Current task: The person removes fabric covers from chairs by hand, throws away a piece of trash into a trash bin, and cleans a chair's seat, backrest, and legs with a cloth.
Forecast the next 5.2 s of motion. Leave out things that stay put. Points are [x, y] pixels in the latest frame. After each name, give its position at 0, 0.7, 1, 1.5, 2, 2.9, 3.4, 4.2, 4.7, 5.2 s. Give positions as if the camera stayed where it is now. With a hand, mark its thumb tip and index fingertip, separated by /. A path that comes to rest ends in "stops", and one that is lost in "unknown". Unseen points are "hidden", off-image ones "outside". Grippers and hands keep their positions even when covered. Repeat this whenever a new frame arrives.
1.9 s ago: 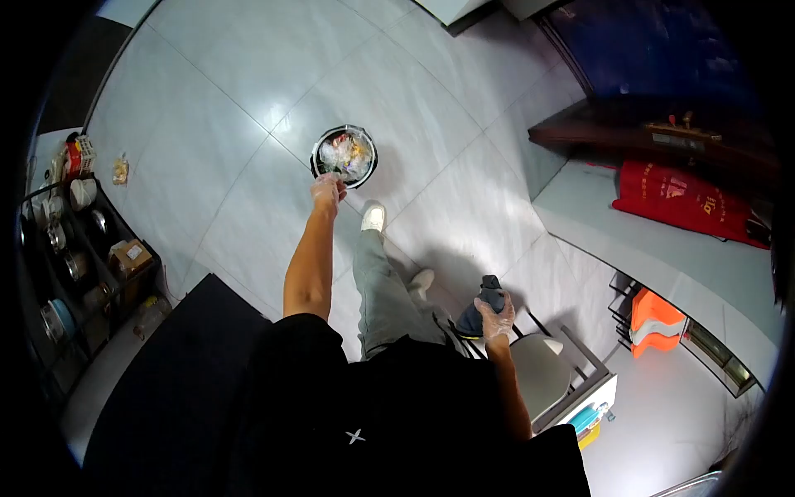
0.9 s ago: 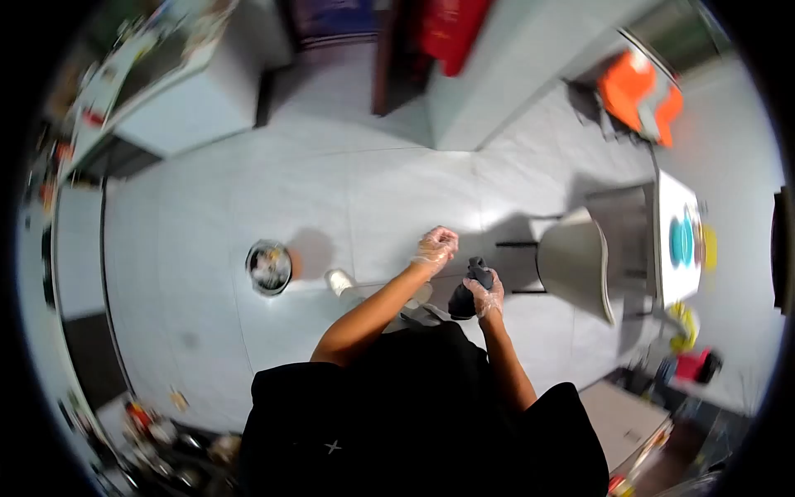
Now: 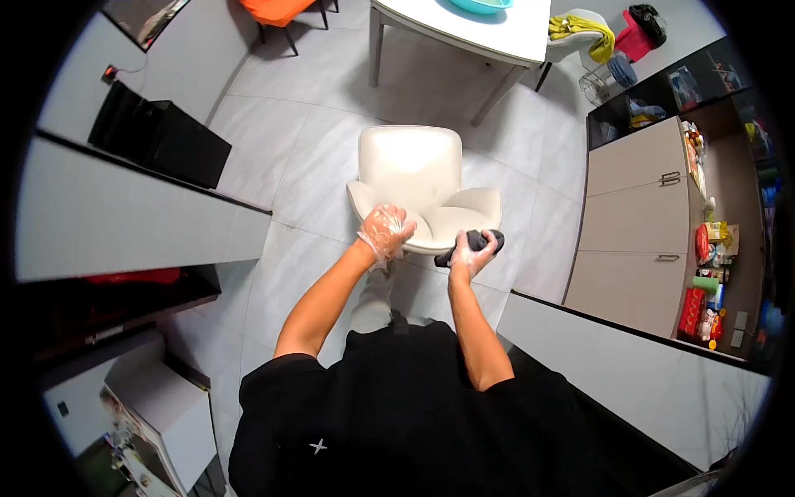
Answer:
dark gray and yellow cleaning cloth: [478, 244] [552, 129] [585, 107] [576, 110] [465, 107] [424, 89] [455, 104] [514, 70] [512, 92] [567, 78]
cream padded chair with black legs: [416, 189] [470, 129] [497, 112] [504, 113] [493, 134] stops
left hand: [403, 247]/[407, 228] [511, 161]/[512, 142] [554, 133]/[554, 117] [499, 134]/[493, 125] [434, 112]/[431, 94] stops
right hand: [462, 231]/[485, 232] [538, 128]/[549, 125] [573, 103]/[592, 106] [577, 102]/[592, 110] [459, 109]/[468, 105] [427, 93]/[426, 90] [450, 111]/[459, 100] [512, 77]/[514, 66] [516, 93]/[516, 92] [565, 88]/[568, 74]

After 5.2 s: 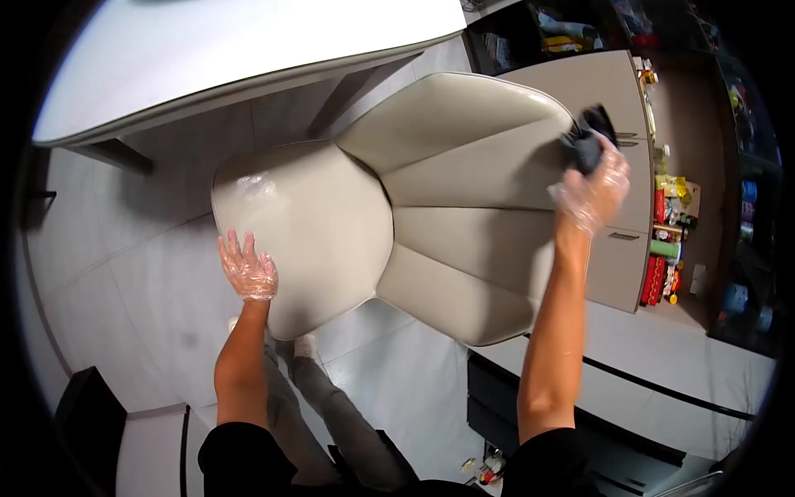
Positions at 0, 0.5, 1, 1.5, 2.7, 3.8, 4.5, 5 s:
dark gray and yellow cleaning cloth: [588, 140] [379, 192] [387, 211] [538, 188] [432, 140] [354, 342] [329, 364] [305, 281]
left hand: [262, 257]/[250, 234] [262, 258]/[251, 236] [305, 267]/[300, 232] stops
right hand: [580, 170]/[595, 135] [379, 209]/[382, 190] [395, 218]/[396, 218] [519, 198]/[546, 185] [411, 163]/[431, 146] [365, 323]/[349, 320] [337, 344]/[317, 335] [322, 292]/[337, 276]

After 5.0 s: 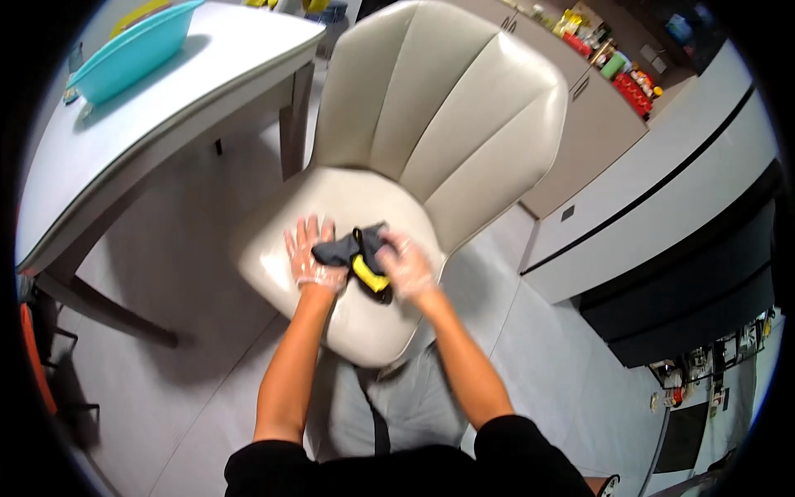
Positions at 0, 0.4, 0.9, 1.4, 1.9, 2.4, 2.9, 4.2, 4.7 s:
dark gray and yellow cleaning cloth: [358, 258] [379, 232] [377, 216] [484, 53] [466, 140] [420, 216] [472, 158] [371, 190] [320, 244]
right hand: [380, 255]/[384, 234] [385, 228]/[393, 223] [368, 232]/[380, 208] [479, 59]/[491, 41] [462, 143]/[459, 139] [427, 224]/[426, 218] [479, 165]/[474, 147] [378, 203]/[385, 190] [335, 238]/[325, 231]

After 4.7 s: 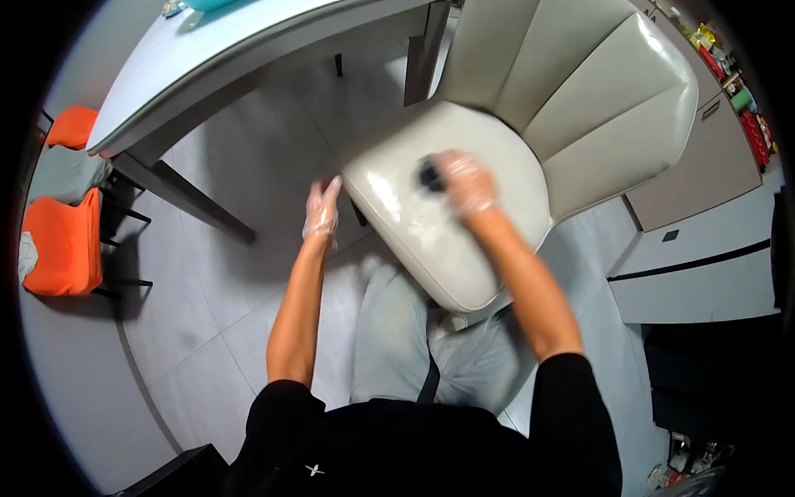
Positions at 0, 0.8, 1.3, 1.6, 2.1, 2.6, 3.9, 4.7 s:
dark gray and yellow cleaning cloth: [434, 174] [434, 164] [408, 238] [500, 159] [465, 267] [525, 244] [590, 230] [491, 246]
cream padded chair with black legs: [503, 149] [503, 149] [503, 149] [503, 149] [503, 149] [503, 149] [531, 155] [555, 164]
left hand: [338, 179]/[327, 178] [372, 156]/[341, 155] [370, 155]/[339, 150] [371, 154]/[343, 150] [371, 157]/[341, 156] [371, 160]/[340, 158] [438, 178]/[399, 180] [475, 229]/[489, 226]
right hand: [450, 172]/[442, 163] [431, 175]/[433, 151] [404, 256]/[398, 230] [503, 167]/[503, 147] [475, 282]/[466, 257] [521, 246]/[536, 233] [608, 218]/[611, 227] [515, 218]/[504, 214]

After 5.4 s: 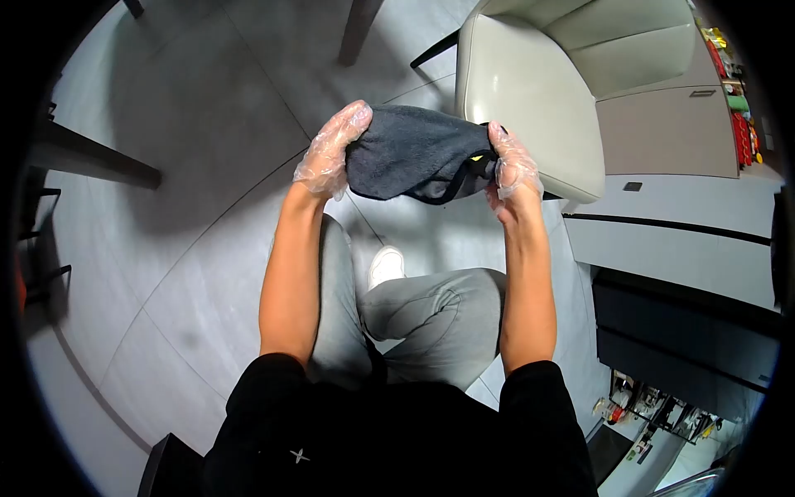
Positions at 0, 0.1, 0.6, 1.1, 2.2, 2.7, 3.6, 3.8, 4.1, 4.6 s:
dark gray and yellow cleaning cloth: [420, 154] [419, 153] [419, 197] [447, 158] [418, 145] [407, 155] [468, 226] [495, 229] [500, 237] [487, 224]
cream padded chair with black legs: [553, 81] [553, 81] [553, 81] [553, 81] [553, 81] [553, 81] [531, 113] [507, 100] [478, 104] [478, 104]
left hand: [361, 105]/[372, 108] [359, 103]/[375, 108] [390, 154]/[368, 159] [452, 140]/[459, 130] [418, 171]/[418, 160] [397, 184]/[396, 162] [441, 146]/[442, 137] [405, 112]/[404, 106] [426, 175]/[405, 181] [485, 215]/[479, 219]
right hand: [494, 123]/[487, 133] [494, 122]/[487, 132] [457, 221]/[464, 203] [489, 144]/[481, 139] [412, 155]/[422, 152] [396, 167]/[406, 160] [474, 207]/[482, 208] [500, 217]/[506, 220] [516, 227]/[521, 228] [470, 248]/[479, 236]

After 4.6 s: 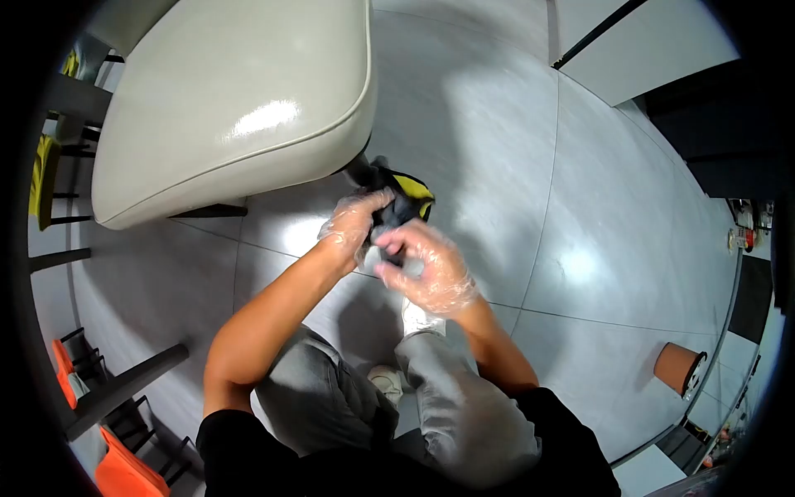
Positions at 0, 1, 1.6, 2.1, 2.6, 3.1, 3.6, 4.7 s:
dark gray and yellow cleaning cloth: [397, 205] [394, 233] [388, 258] [372, 236] [352, 183] hidden hidden [321, 222]
left hand: [390, 192]/[400, 195] [373, 240]/[371, 218] [399, 279]/[401, 216] [293, 226]/[310, 208] [291, 173]/[286, 151] [337, 160]/[329, 137] [352, 184]/[351, 172] [298, 191]/[292, 170]
right hand: [383, 269]/[384, 244] [391, 236]/[399, 229] [391, 266]/[407, 253] [431, 245]/[433, 236] [365, 107]/[355, 97] [310, 162]/[341, 125] [341, 184]/[360, 169] [311, 196]/[334, 139]

